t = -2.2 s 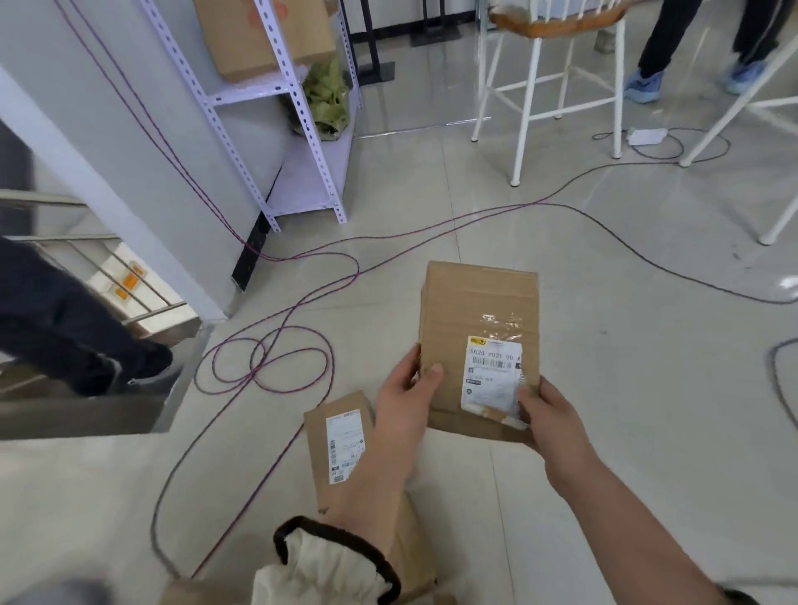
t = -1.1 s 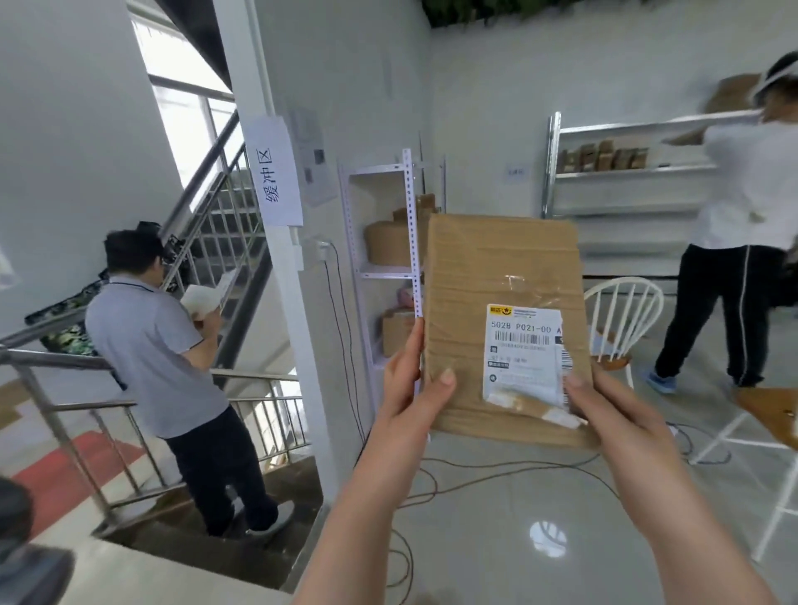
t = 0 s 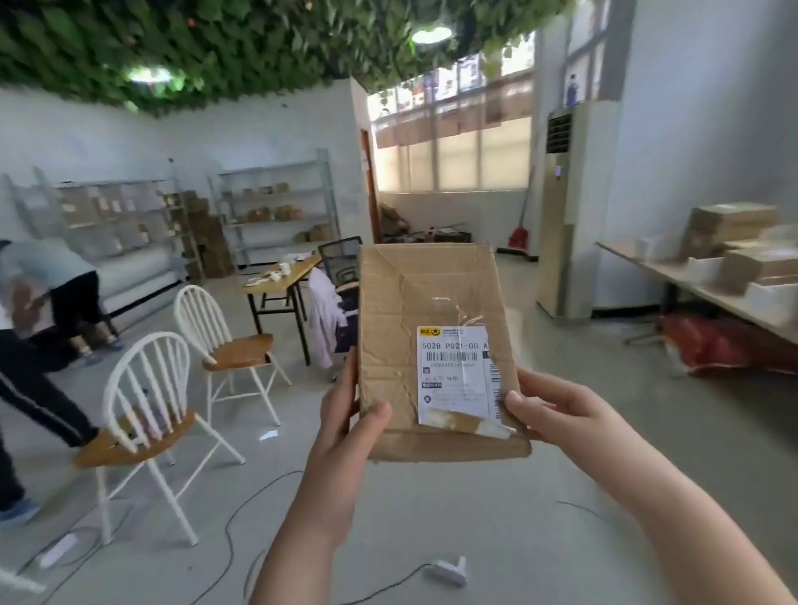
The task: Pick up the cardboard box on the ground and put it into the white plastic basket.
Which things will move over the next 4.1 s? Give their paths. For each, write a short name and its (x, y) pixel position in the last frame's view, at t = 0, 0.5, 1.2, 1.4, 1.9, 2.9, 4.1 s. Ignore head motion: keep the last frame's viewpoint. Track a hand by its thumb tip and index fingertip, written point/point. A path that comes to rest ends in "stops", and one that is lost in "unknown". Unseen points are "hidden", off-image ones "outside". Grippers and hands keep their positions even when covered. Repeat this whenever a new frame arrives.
flat cardboard box with yellow-logo label: (439, 352) outside hidden hidden hidden hidden hidden
left hand: (382, 404)/(357, 347) outside unknown
right hand: (498, 393)/(476, 361) outside unknown

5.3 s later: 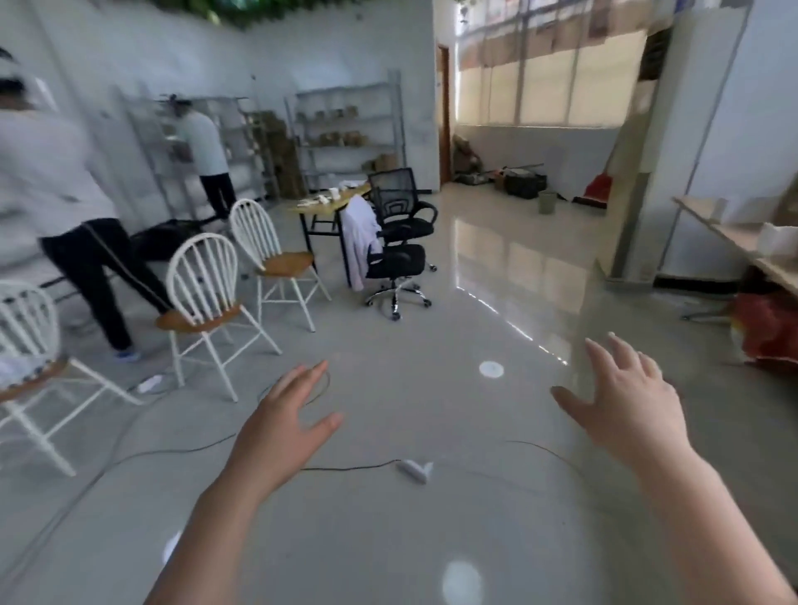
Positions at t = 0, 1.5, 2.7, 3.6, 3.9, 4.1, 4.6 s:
left hand: (338, 411)/(325, 355) outside outside outside outside outside outside
right hand: (550, 382)/(586, 333) outside outside outside outside outside outside

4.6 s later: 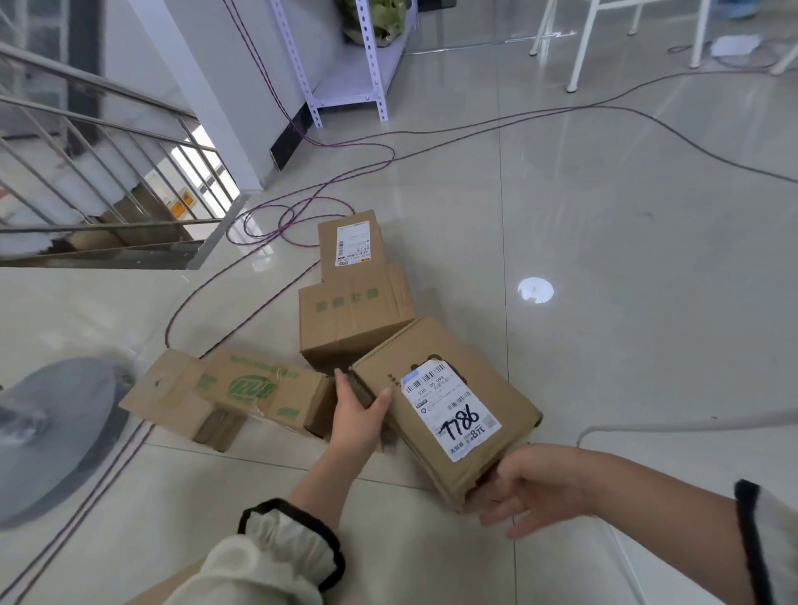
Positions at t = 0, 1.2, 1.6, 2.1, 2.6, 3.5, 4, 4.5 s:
cardboard box marked 7786: (445, 409) (407, 335) outside hidden hidden hidden hidden hidden
left hand: (389, 385)/(337, 368) (372, 359)/(353, 327) unknown
right hand: (507, 496)/(468, 492) (454, 360)/(458, 356) outside unknown

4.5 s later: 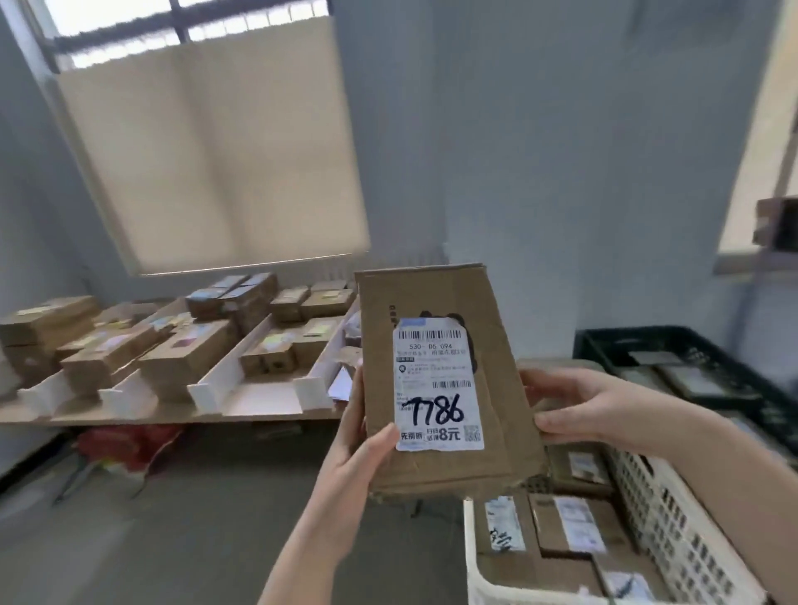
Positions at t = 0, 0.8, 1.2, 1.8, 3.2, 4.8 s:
cardboard box marked 7786: (443, 380) (544, 351) (553, 363) (528, 421) (531, 412) hidden
left hand: (402, 435)/(368, 370) (514, 381)/(498, 354) (529, 389)/(514, 368) (512, 442)/(502, 418) (506, 408)/(495, 398) unknown
right hand: (529, 425)/(491, 381) (580, 387)/(570, 363) (586, 394)/(573, 378) (561, 450)/(543, 438) (530, 366)/(530, 370) unknown

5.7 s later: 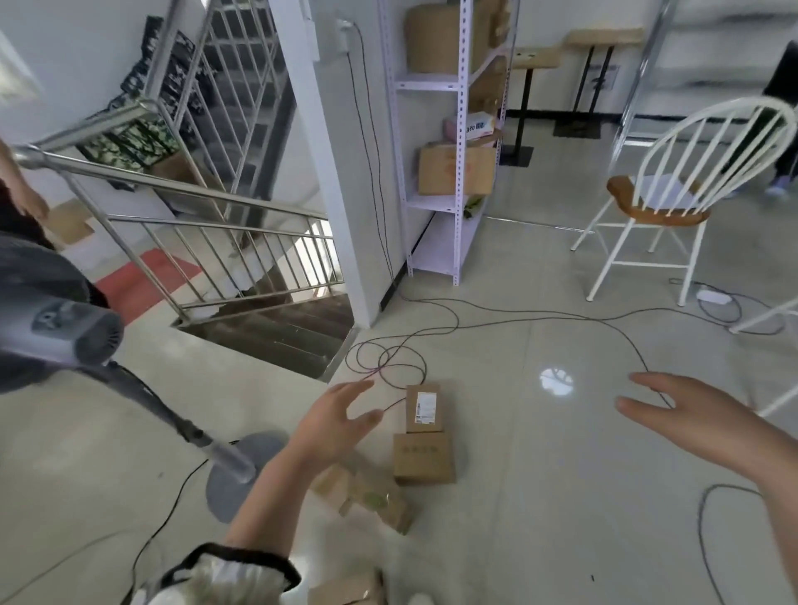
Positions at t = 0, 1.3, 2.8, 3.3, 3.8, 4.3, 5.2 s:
taped cardboard box with green logos: (380, 499) (390, 500) (407, 519) (392, 519) (391, 507) (390, 499) (404, 417)
left hand: (379, 408)/(372, 377) (382, 481)/(369, 463) (380, 506)/(371, 523) (380, 513)/(377, 522) (358, 509)/(355, 512) (375, 514)/(369, 511) (383, 444)/(369, 421)
right hand: (612, 399)/(622, 371) (430, 494)/(433, 477) (432, 497)/(433, 501) (417, 508)/(415, 511) (415, 482)/(413, 480) (412, 496)/(410, 493) (434, 425)/(433, 415)

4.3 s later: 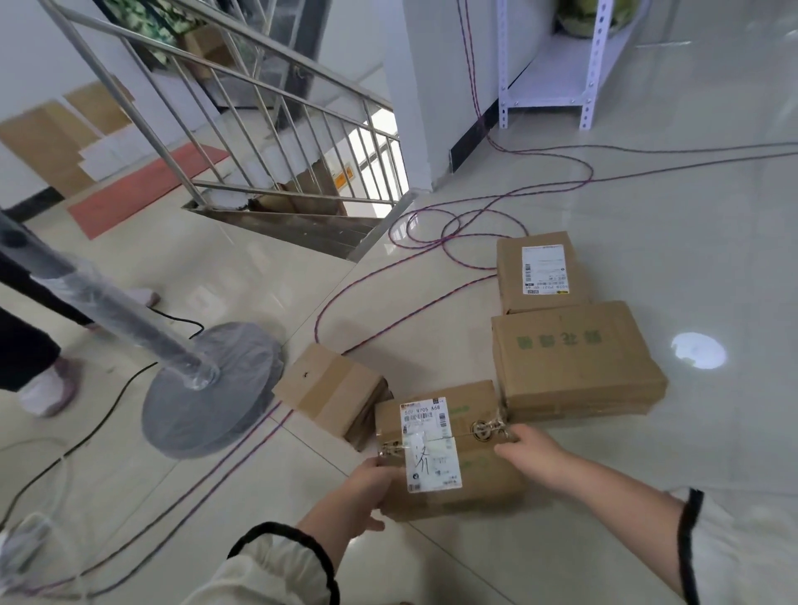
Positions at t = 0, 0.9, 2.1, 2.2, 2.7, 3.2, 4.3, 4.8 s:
taped cardboard box with green logos: (446, 449) (498, 147) hidden hidden hidden hidden hidden hidden
left hand: (408, 476)/(397, 465) (411, 229)/(375, 172) unknown
right hand: (499, 450)/(494, 443) (616, 182)/(626, 113) unknown

